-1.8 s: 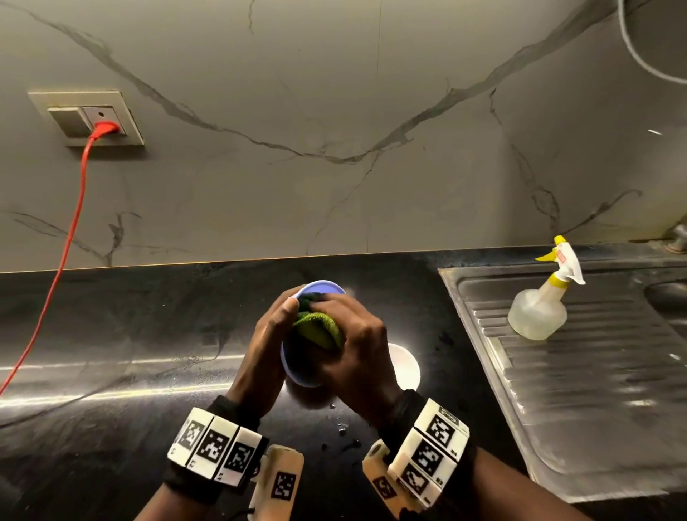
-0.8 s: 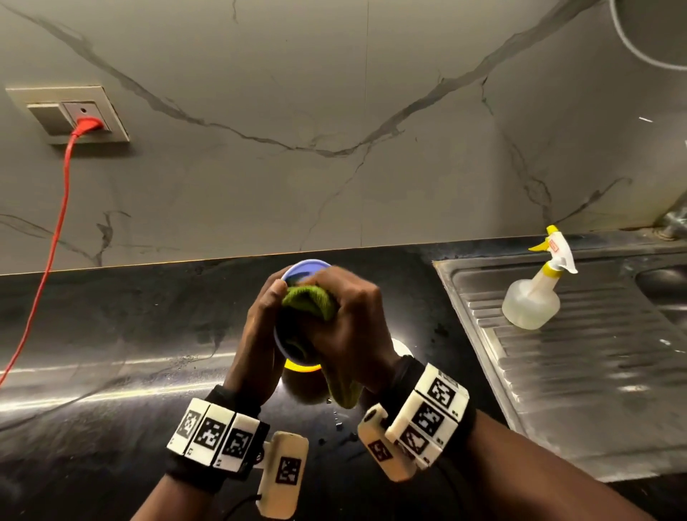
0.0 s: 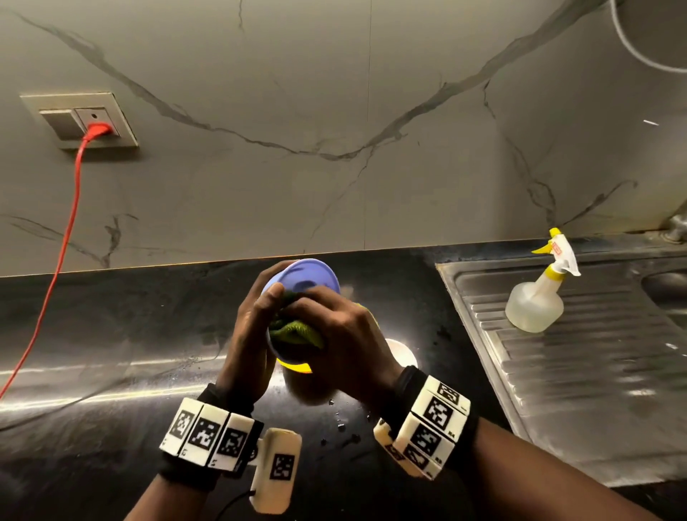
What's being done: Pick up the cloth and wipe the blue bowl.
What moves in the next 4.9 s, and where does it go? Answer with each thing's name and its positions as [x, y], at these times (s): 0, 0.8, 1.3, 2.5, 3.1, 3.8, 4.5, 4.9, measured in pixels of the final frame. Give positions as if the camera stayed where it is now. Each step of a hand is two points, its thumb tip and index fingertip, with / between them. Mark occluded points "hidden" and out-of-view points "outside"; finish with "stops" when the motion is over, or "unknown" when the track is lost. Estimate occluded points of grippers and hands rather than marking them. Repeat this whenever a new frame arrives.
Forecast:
blue plastic bowl: [304, 295] [288, 273] [298, 295] [312, 286] [328, 279] [319, 262] [315, 281] [317, 289]
green cloth: [296, 330] [311, 320] [375, 265] [308, 336] [310, 360] [343, 328] [333, 334] [317, 337]
left hand: [285, 283]/[302, 265] [293, 271]/[295, 249] [293, 279]/[303, 256] [287, 266]/[312, 258] [313, 277]/[322, 259] [278, 248]/[309, 248] [314, 269]/[324, 257] [296, 255]/[320, 256]
right hand: [280, 332]/[284, 311] [299, 305]/[290, 271] [305, 284]/[305, 289] [286, 345]/[290, 308] [303, 315]/[308, 285] [316, 309]/[317, 294] [311, 329]/[319, 330] [285, 356]/[289, 321]

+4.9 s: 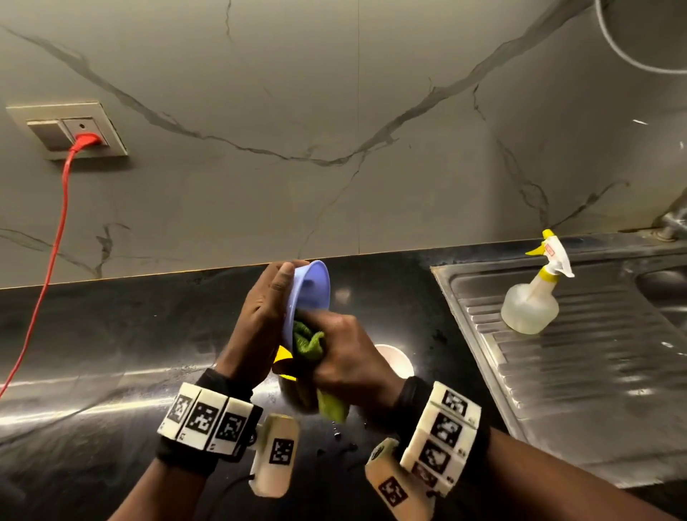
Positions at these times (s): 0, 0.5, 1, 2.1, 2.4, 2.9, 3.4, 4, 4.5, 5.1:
blue plastic bowl: [308, 299] [302, 296] [297, 295] [305, 283] [299, 292] [316, 291] [319, 282] [316, 302] [307, 288] [303, 295]
green cloth: [309, 347] [334, 317] [329, 349] [311, 363] [316, 336] [334, 359] [336, 336] [334, 297] [322, 345] [317, 332]
left hand: [286, 265]/[311, 264] [292, 253]/[317, 272] [292, 261]/[305, 256] [275, 269]/[308, 263] [292, 256]/[310, 255] [306, 277]/[328, 267] [303, 268]/[325, 263] [315, 263]/[333, 259] [277, 262]/[305, 256] [270, 264]/[299, 256]
right hand: [277, 367]/[281, 331] [298, 352]/[287, 324] [300, 340]/[298, 322] [291, 302]/[291, 316] [299, 338]/[299, 328] [308, 303]/[307, 305] [329, 275]/[313, 286] [309, 288]/[314, 276] [299, 315]/[290, 299] [299, 328]/[297, 317]

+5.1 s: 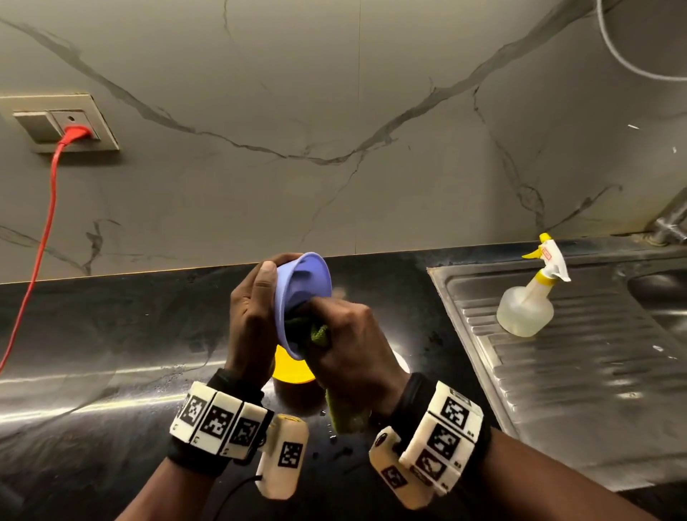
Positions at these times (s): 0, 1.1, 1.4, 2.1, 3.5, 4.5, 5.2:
blue plastic bowl: [302, 299] [294, 300] [293, 285] [312, 292] [319, 283] hidden [315, 299]
green cloth: [315, 336] [315, 279] [313, 329] [353, 291] [353, 309] [324, 319] [350, 314]
left hand: [268, 266]/[297, 259] [264, 260]/[293, 257] [270, 255]/[280, 249] [324, 318]/[300, 276] [343, 316]/[322, 270] [346, 314]/[344, 287] [341, 328]/[307, 307]
right hand: [297, 332]/[294, 321] [333, 324]/[299, 303] [312, 342]/[306, 313] [347, 279]/[339, 248] [367, 235]/[347, 240] [329, 253]/[333, 274] [356, 250]/[342, 271]

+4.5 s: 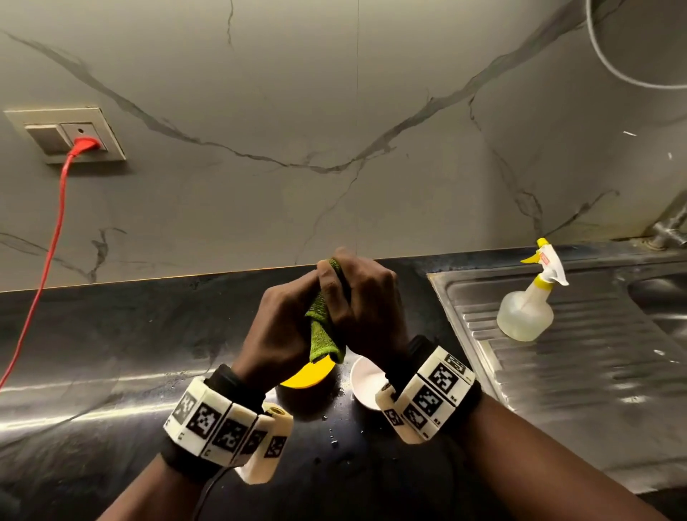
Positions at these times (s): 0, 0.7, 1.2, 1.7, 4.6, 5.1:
blue plastic bowl: hidden [315, 303] [316, 305] [312, 302] hidden [300, 317]
green cloth: [324, 322] [349, 317] [350, 321] [343, 316] hidden [344, 322]
left hand: [346, 317]/[344, 291] [341, 331]/[308, 310] [341, 333]/[309, 311] [341, 338]/[307, 311] unknown
right hand: [328, 258]/[333, 278] [356, 255]/[342, 275] [355, 258]/[341, 278] [353, 250]/[342, 277] unknown

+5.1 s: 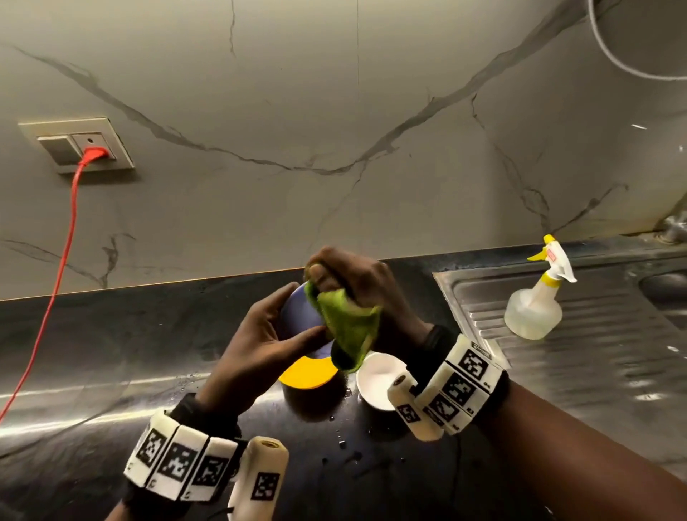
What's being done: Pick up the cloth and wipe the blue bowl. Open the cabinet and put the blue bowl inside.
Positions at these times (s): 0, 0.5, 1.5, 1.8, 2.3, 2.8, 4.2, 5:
blue plastic bowl: [305, 318] [319, 297] [306, 315] [310, 329] [327, 297] [363, 4] outside outside
green cloth: [348, 322] [382, 299] [438, 313] [442, 352] [444, 347] stops
left hand: [333, 331]/[326, 294] [324, 325]/[304, 278] [326, 340]/[290, 313] [327, 353]/[295, 321] [345, 321]/[310, 279] [346, 96]/outside outside outside
right hand: [314, 261]/[314, 276] [333, 295]/[355, 274] [453, 282]/[460, 289] [439, 321]/[452, 318] [386, 328]/[367, 252] [403, 75]/outside outside outside

